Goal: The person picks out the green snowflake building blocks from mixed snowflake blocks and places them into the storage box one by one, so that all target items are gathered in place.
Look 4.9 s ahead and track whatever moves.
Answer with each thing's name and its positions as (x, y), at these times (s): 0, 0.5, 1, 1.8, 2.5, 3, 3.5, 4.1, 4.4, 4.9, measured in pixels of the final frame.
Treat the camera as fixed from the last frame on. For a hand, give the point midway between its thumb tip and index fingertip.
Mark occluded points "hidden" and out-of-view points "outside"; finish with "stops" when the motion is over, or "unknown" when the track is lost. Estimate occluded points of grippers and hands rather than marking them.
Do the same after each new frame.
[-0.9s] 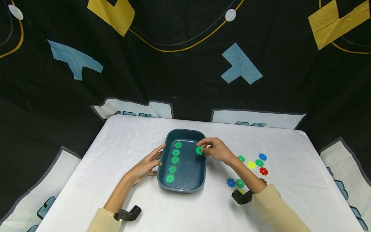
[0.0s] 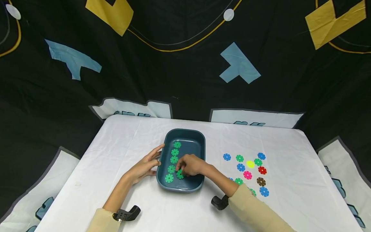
green snowflake block: (239, 158) (239, 158) (239, 158) (239, 158) (239, 157) (240, 158) (226, 155) (193, 155) (184, 160) (181, 167)
right hand: (176, 172) (173, 174) (181, 166) (231, 159) (235, 157) (235, 157) (223, 152) (190, 153) (181, 158) (176, 165)

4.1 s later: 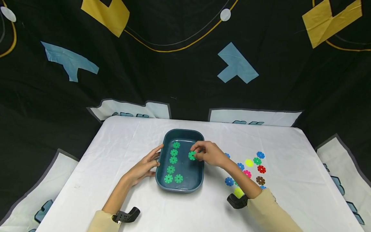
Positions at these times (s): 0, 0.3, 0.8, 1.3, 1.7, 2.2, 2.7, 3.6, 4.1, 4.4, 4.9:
green snowflake block: (192, 155) (183, 161) (181, 167) stops
right hand: (189, 153) (180, 159) (175, 165) (176, 165) (177, 160) (203, 155) (240, 156) (254, 162) (255, 163) (253, 161) (250, 159)

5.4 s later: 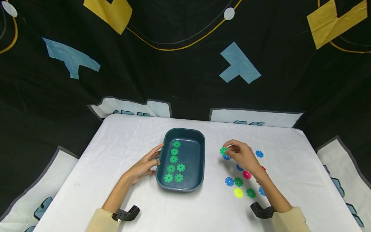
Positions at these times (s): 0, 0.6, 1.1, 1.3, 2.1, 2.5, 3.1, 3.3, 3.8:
green snowflake block: (224, 151) (188, 153) (184, 157) stops
green snowflake block: (238, 182) (238, 182) (238, 182) (238, 182) (238, 182) (238, 182) (239, 182) (237, 180) (203, 155)
right hand: (220, 150) (184, 151) (179, 155) (178, 156) (204, 156) (231, 172) (233, 181) (232, 177) (200, 153)

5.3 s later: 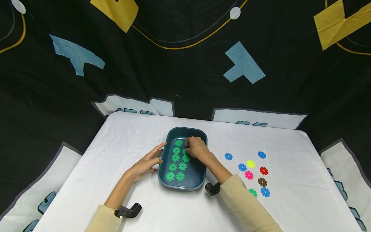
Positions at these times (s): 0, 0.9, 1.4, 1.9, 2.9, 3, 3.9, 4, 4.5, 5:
green snowflake block: (253, 193) (253, 193) (253, 193) (252, 192) (232, 169) (225, 163) (190, 141) (189, 141) (188, 144) (189, 144)
right hand: (181, 147) (223, 163) (244, 187) (246, 192) (228, 167) (222, 161) (186, 139) stops

